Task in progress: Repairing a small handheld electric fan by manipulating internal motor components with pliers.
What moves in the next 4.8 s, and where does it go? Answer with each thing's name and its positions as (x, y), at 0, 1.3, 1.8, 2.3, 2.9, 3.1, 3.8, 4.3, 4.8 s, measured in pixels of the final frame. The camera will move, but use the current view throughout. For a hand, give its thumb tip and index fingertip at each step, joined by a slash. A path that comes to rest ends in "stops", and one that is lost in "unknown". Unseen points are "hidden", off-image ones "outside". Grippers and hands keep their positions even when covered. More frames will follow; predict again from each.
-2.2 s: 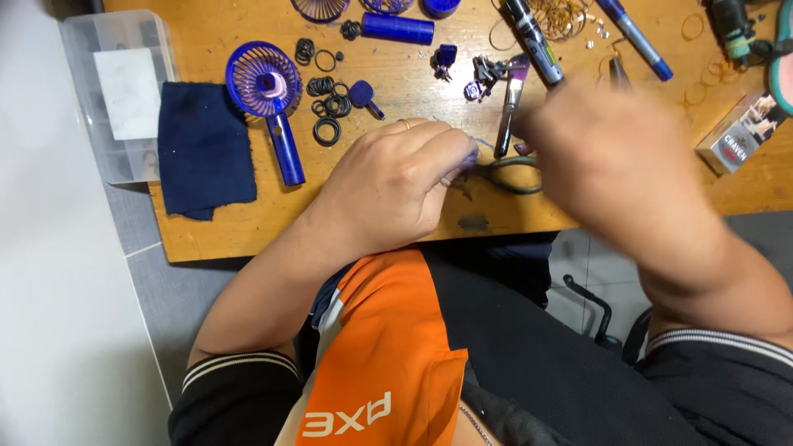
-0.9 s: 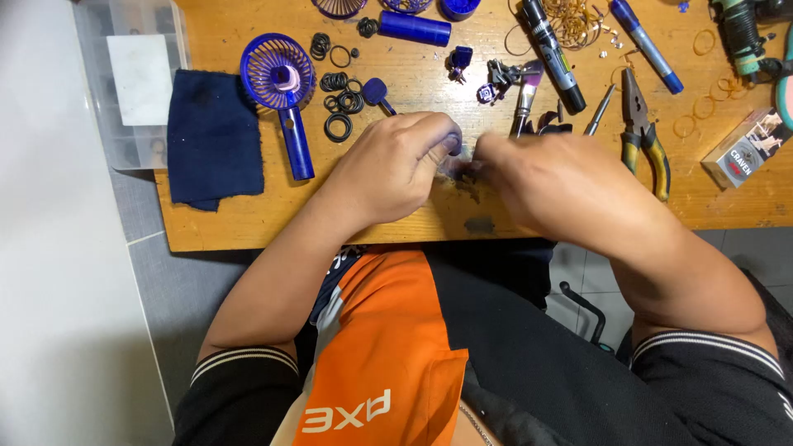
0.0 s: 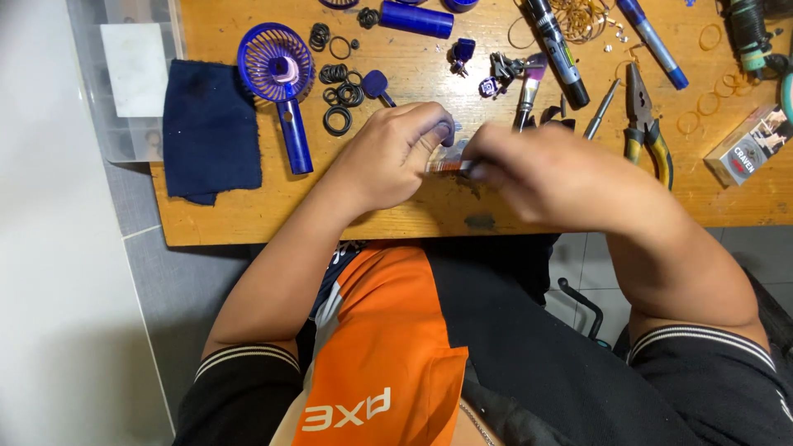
small motor rotor with green end: hidden (419, 109) (448, 105) (475, 92) stops
metal tweezers: (458, 165) (470, 193) (492, 123) (483, 154) (494, 133) (489, 151) (505, 161) (503, 149) (512, 153)
coil of copper wire: (445, 165) (452, 199) (481, 122) (463, 152) (475, 126) (476, 150) (481, 161) (480, 147) hidden
left hand: (440, 136)/(436, 146) (444, 143)/(444, 149) (450, 144)/(456, 144) (462, 136)/(463, 131) (470, 148)/(467, 142) (468, 154)/(450, 151) (462, 162)/(466, 170) (490, 183)/(486, 77) (499, 158)/(493, 147)
right hand: (489, 161)/(488, 151) (488, 185)/(492, 179) (505, 134)/(502, 125) (487, 163)/(485, 152) (505, 142)/(507, 137) (499, 157)/(500, 151) (506, 165)/(507, 155) (508, 158)/(516, 147) (520, 162)/(524, 151)

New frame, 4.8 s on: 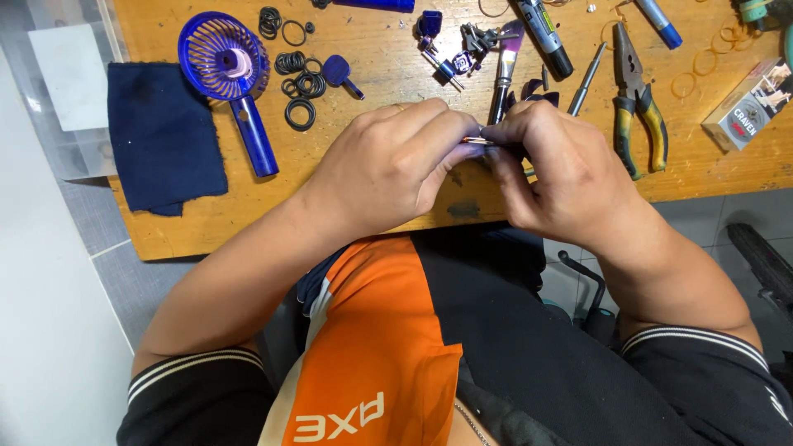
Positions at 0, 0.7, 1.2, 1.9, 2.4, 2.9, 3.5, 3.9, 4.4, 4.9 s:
small motor rotor with green end: (444, 72) (444, 72) (444, 72) (444, 72) (444, 72) (457, 25) (447, 45) (448, 56) stops
metal tweezers: (483, 141) (549, 104) (541, 109) (475, 113) (451, 112) stops
right hand: (496, 148)/(500, 136) (567, 120)/(570, 107) (560, 128)/(558, 112) (486, 127)/(492, 117) (448, 93)/(470, 51) (466, 37)/(467, 7) (459, 52)/(459, 26) (464, 69)/(465, 39) (460, 76)/(473, 43) (459, 78)/(477, 38)

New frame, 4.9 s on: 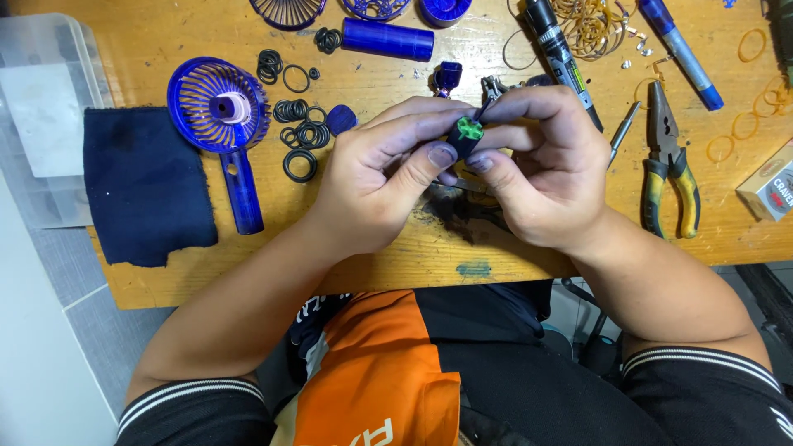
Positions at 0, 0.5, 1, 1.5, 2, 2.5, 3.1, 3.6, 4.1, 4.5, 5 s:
small motor rotor with green end: (466, 135) (466, 137) (469, 138) (463, 140) (469, 149) (448, 138) (441, 126) (421, 125) (420, 133) (410, 118) (420, 115)
green-handled cutting pliers: (483, 213) (483, 213) (483, 213) (483, 213) (483, 213) (483, 213) (486, 214) (590, 146) (506, 107) (503, 132) (492, 148)
left hand: (448, 148)/(469, 122) (450, 153)/(476, 118) (458, 159)/(472, 116) (462, 154)/(466, 113) (464, 157)/(471, 121) (457, 154)/(451, 114) (448, 146)/(457, 101) (439, 145)/(435, 98) (444, 149)/(434, 107) (422, 140)/(429, 87) (427, 137)/(439, 85)
right hand: (478, 155)/(501, 113) (477, 159)/(499, 117) (504, 146)/(509, 106) (496, 146)/(499, 113) (496, 148)/(497, 131) (598, 122)/(613, 86) (498, 235)/(518, 220) (606, 172)/(605, 180) (532, 134)/(536, 152) (525, 154)/(524, 163) (511, 165)/(505, 173)

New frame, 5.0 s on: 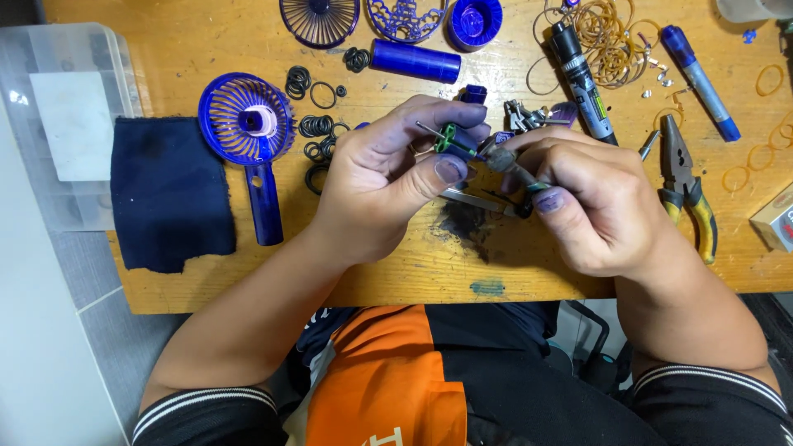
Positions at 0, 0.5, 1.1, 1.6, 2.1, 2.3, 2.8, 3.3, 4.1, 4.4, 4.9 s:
small motor rotor with green end: (456, 142) (460, 144) (454, 136) (461, 143) (454, 137) (457, 137) (456, 136) (453, 135) (396, 110) (443, 134) (453, 139)
green-handled cutting pliers: (523, 176) (515, 180) (519, 185) (511, 183) (500, 170) (502, 170) (504, 168) (502, 167) (531, 147) (501, 168) (498, 174)
left hand: (462, 164)/(475, 114) (466, 168)/(477, 120) (446, 144)/(474, 125) (457, 151)/(467, 138) (468, 159)/(465, 126) (468, 155)/(466, 128) (467, 157)/(472, 115) (457, 142)/(465, 120) (387, 102)/(398, 101) (448, 135)/(456, 122) (462, 150)/(465, 133)
right hand: (546, 196)/(533, 200) (539, 199)/(541, 206) (551, 208)/(520, 219) (544, 201)/(487, 214) (530, 194)/(536, 213) (525, 196)/(537, 213) (526, 192)/(546, 210) (520, 195)/(554, 210) (564, 175)/(581, 213) (531, 195)/(553, 230) (525, 196)/(533, 225)

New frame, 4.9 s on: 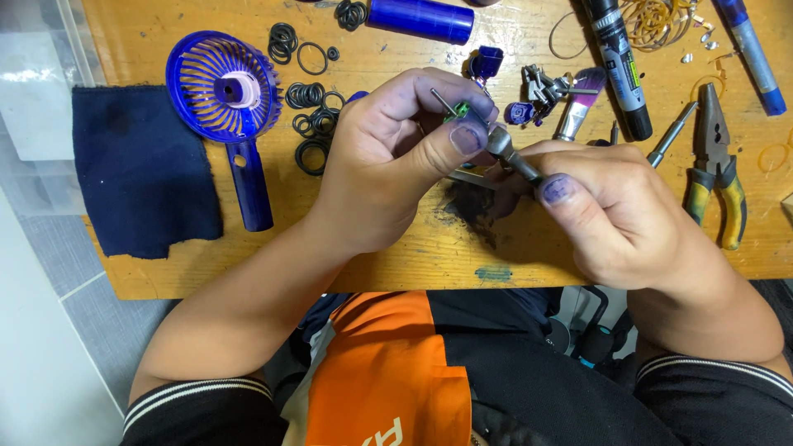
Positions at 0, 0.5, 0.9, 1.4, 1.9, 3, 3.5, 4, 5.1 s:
small motor rotor with green end: (466, 118) (463, 116) (447, 107) (443, 107) (329, 39) (449, 104) (448, 87) (464, 127) (521, 178)
green-handled cutting pliers: (518, 161) (509, 161) (498, 150) (486, 157) (491, 173) (670, 204) (723, 245) stops
blue hexagonal metal block: hidden hidden hidden hidden hidden hidden hidden (604, 13) (470, 146)
left hand: (476, 133)/(480, 111) (479, 134)/(481, 112) (459, 112)/(456, 108) (455, 111)/(456, 107) (295, 39)/(291, 41) (460, 127)/(459, 60) (419, 92)/(470, 49) (455, 154)/(479, 102) (502, 189)/(527, 162)
right hand: (549, 187)/(553, 216) (538, 191)/(558, 218) (511, 187)/(553, 203) (538, 184)/(558, 222) (545, 197)/(565, 240) (638, 162)/(690, 172) unknown

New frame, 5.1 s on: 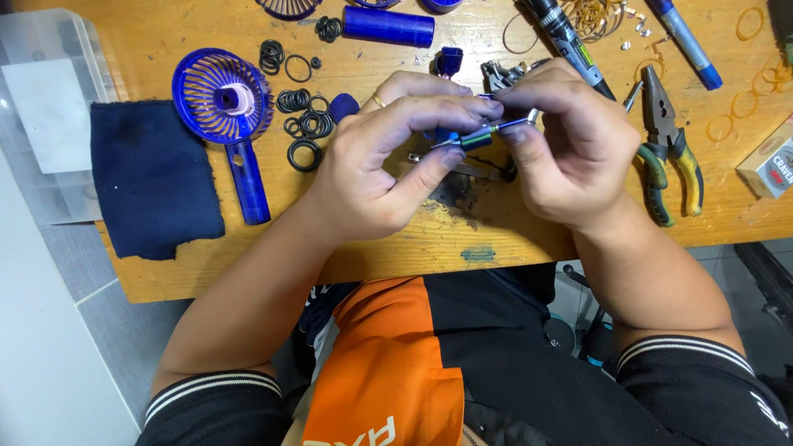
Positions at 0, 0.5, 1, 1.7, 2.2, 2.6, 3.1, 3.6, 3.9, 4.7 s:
small motor rotor with green end: (477, 138) (480, 126) (487, 112) (465, 119) (465, 128) (464, 130) (466, 132) (467, 133) (465, 131) (429, 100)
yellow-handled long-nose pliers: (664, 134) (664, 134) (664, 134) (664, 134) (664, 134) (675, 143) (533, 181) (523, 186) (522, 194) (523, 82)
left hand: (460, 146)/(475, 118) (460, 135)/(478, 102) (409, 113)/(452, 71) (467, 147)/(474, 94) (464, 159)/(476, 97) (471, 167)/(482, 93) (475, 151)/(486, 118) (471, 150)/(486, 117) (471, 146)/(484, 115) (437, 131)/(464, 89)
right hand: (510, 128)/(506, 96) (525, 118)/(519, 101) (511, 111)/(510, 102) (636, 141)/(637, 119) (664, 164)/(702, 117) (659, 160)/(694, 123) (533, 182)/(592, 113) (525, 185)/(575, 97) (530, 192)/(609, 79) (535, 109)/(550, 8)

